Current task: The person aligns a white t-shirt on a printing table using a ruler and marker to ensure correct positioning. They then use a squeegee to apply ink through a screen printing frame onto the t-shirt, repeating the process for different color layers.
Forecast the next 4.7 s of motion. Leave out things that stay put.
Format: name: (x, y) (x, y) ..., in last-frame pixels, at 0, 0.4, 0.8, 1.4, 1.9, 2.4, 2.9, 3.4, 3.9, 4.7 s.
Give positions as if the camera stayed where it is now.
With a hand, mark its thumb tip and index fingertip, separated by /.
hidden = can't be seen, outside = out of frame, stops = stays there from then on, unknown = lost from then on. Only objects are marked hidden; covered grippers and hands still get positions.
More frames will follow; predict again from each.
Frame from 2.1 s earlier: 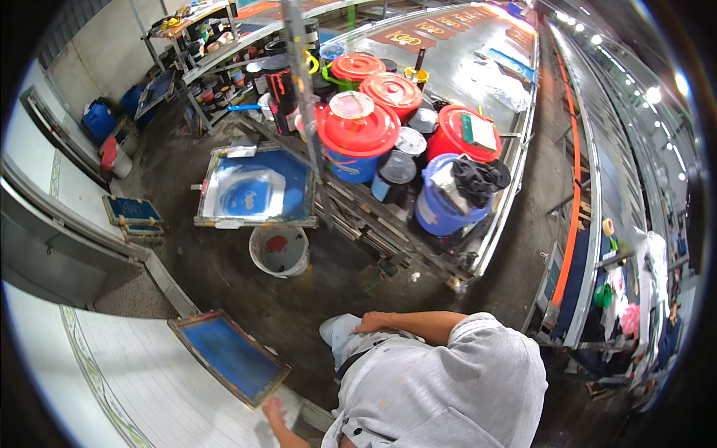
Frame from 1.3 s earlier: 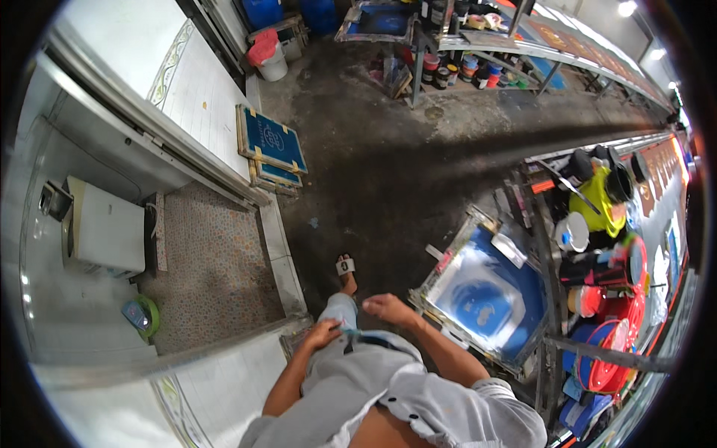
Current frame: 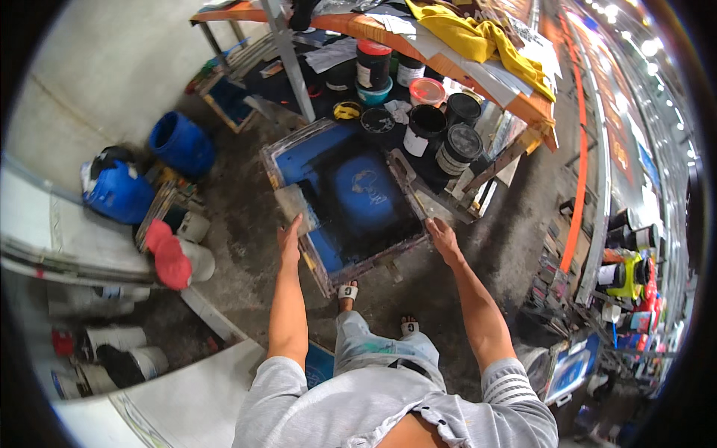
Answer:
blue screen printing frame with black ink and Snoopy design: (347, 199) (311, 225) (348, 267) (579, 436) outside hidden (653, 369) (669, 304) (677, 252) (668, 179)
wooden squeegee with black ink: (297, 206) (254, 233) (237, 272) (583, 385) outside (617, 414) (648, 356) (663, 298) (672, 246) (663, 176)
left hand: (300, 215)/(284, 224) (257, 247)/(254, 245) (242, 265)/(240, 256) (569, 388)/(572, 371) (568, 445)/(566, 441) (609, 413)/(607, 409) (643, 357)/(640, 353) (658, 299)/(654, 293) (670, 248)/(666, 243) (662, 178)/(658, 175)
right hand: (428, 219)/(431, 222) (385, 259)/(388, 272) (419, 338)/(423, 318) outside outside unknown

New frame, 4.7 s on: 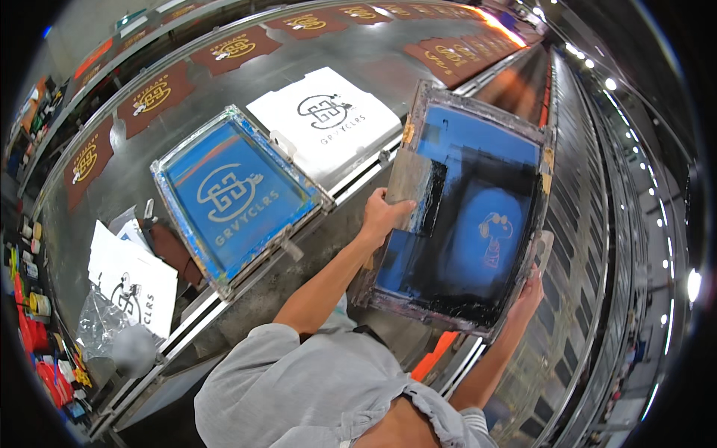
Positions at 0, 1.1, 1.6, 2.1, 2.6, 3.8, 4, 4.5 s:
blue screen printing frame with black ink and Snoopy design: (462, 211) (323, 109) (320, 114) (320, 120) (322, 120) (327, 121) stops
wooden squeegee with black ink: (417, 194) (288, 123) (284, 132) stops
left hand: (413, 203)/(398, 193) (290, 132)/(281, 137) (284, 144)/(273, 152) (283, 149)/(273, 157) (284, 148)/(275, 154) stops
right hand: (540, 272)/(530, 259) (370, 96)/(369, 99) (369, 101)/(367, 103) (368, 106)/(366, 107) (370, 108)/(368, 107) (371, 106)/(369, 104) stops

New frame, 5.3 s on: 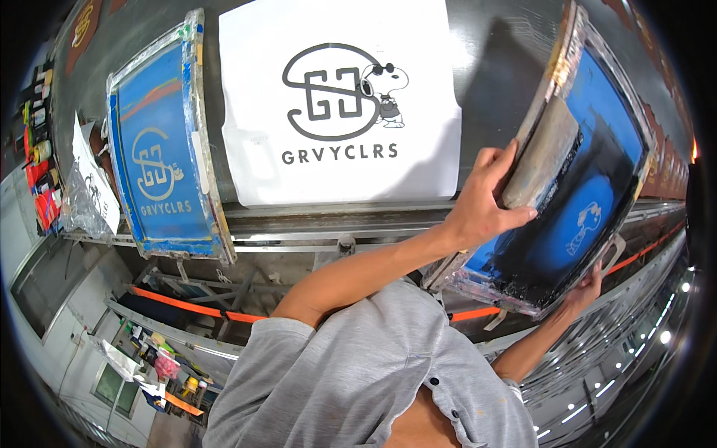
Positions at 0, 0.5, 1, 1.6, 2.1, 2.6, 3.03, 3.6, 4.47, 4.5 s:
blue screen printing frame with black ink and Snoopy design: (560, 185) (562, 204) (552, 165) (537, 128) (531, 126) stops
wooden squeegee with black ink: (542, 155) (565, 177) (540, 142) (514, 120) stops
left hand: (529, 217)/(510, 143) (547, 229)/(534, 157) (532, 172)/(506, 122) (505, 153)/(478, 112) (434, 210)/(434, 203) (343, 176)/(331, 158) (362, 113)/(337, 80) (363, 105)/(337, 70) (317, 102)/(296, 73) (314, 105)/(292, 74)
right hand: (594, 269)/(596, 253) (581, 280)/(582, 267) (594, 229)/(589, 218) (590, 179)/(584, 173) stops

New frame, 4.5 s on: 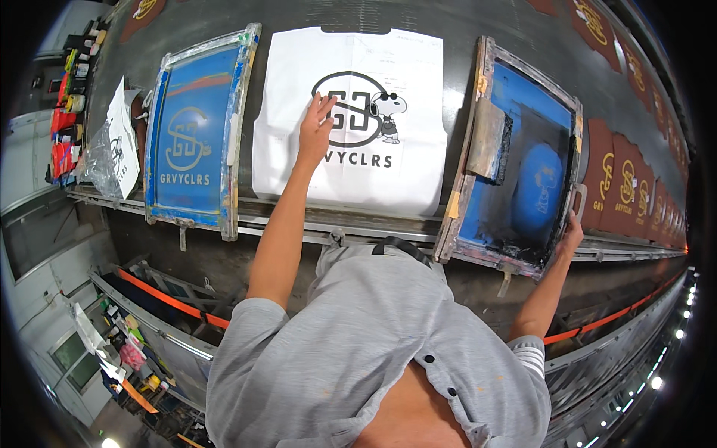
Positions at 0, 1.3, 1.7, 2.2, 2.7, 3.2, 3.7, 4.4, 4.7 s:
clear plastic ruler: hidden hidden hidden hidden hidden hidden (53, 160) (82, 105) (70, 122)
left hand: (331, 120)/(319, 93) (342, 128)/(333, 111) (356, 160)/(334, 132) (333, 227)/(331, 202) (200, 288)/(196, 271) (163, 269)/(162, 262) (103, 196)/(105, 193) (106, 151)/(102, 160) (102, 146)/(100, 153)
right hand: (571, 211)/(567, 208) (577, 204)/(573, 187) (563, 175)/(565, 161) (532, 151)/(536, 139) (287, 89)/(297, 80) (108, 137)/(114, 140) (80, 175)/(81, 171) (96, 118)/(92, 113) (115, 91)/(112, 92)

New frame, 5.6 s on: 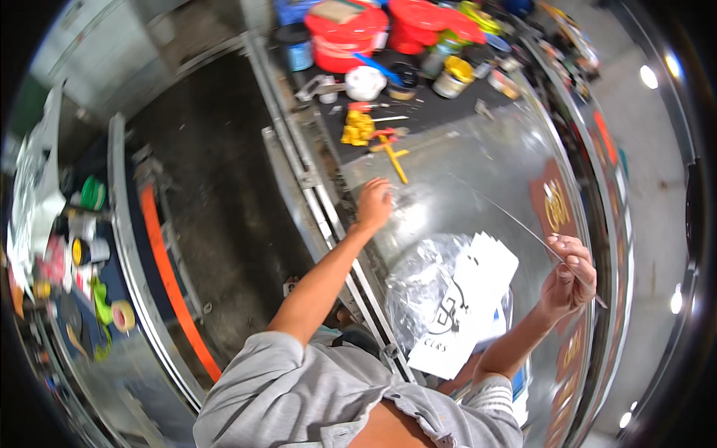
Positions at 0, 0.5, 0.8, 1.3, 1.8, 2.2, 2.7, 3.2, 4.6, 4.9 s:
clear plastic ruler: (532, 235) (517, 353) (469, 388) outside outside outside outside outside outside outside
left hand: (392, 194)/(390, 187) (439, 326)/(443, 325) (415, 373)/(423, 368) (422, 437)/(455, 421) outside outside (481, 447)/(490, 437) (478, 447)/(483, 435) (468, 438)/(470, 428) (472, 443)/(472, 433)
right hand: (562, 270)/(572, 256) (557, 318)/(554, 300) (471, 352)/(466, 341) outside outside outside outside outside outside outside

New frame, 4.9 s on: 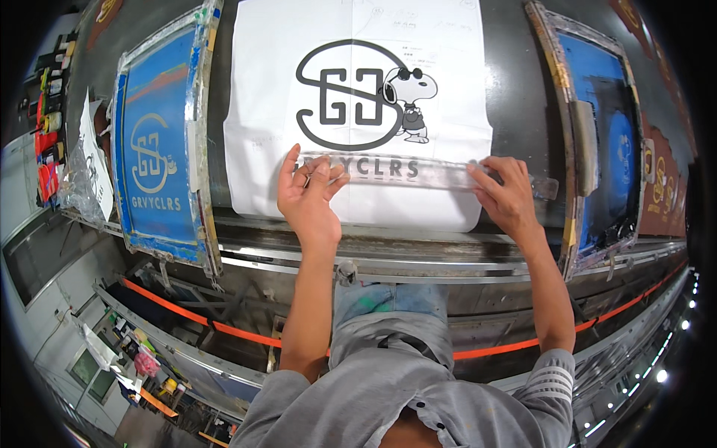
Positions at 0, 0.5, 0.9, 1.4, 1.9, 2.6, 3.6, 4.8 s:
clear plastic ruler: (426, 174) (430, 142) (442, 110) (443, 118) (439, 117) (440, 117) (438, 119) (436, 130)
left hand: (326, 165)/(298, 148) (352, 142)/(320, 116) (385, 124)/(343, 93) (410, 146)/(362, 106) (410, 147)/(361, 107) (400, 148)/(357, 102) (399, 153)/(356, 106) unknown
right hand: (479, 189)/(473, 166) (495, 165)/(494, 141) (516, 135)/(511, 114) (522, 143)/(519, 122) (523, 145)/(518, 125) (514, 142)/(512, 122) (514, 143)/(515, 119) (514, 146)/(516, 117)

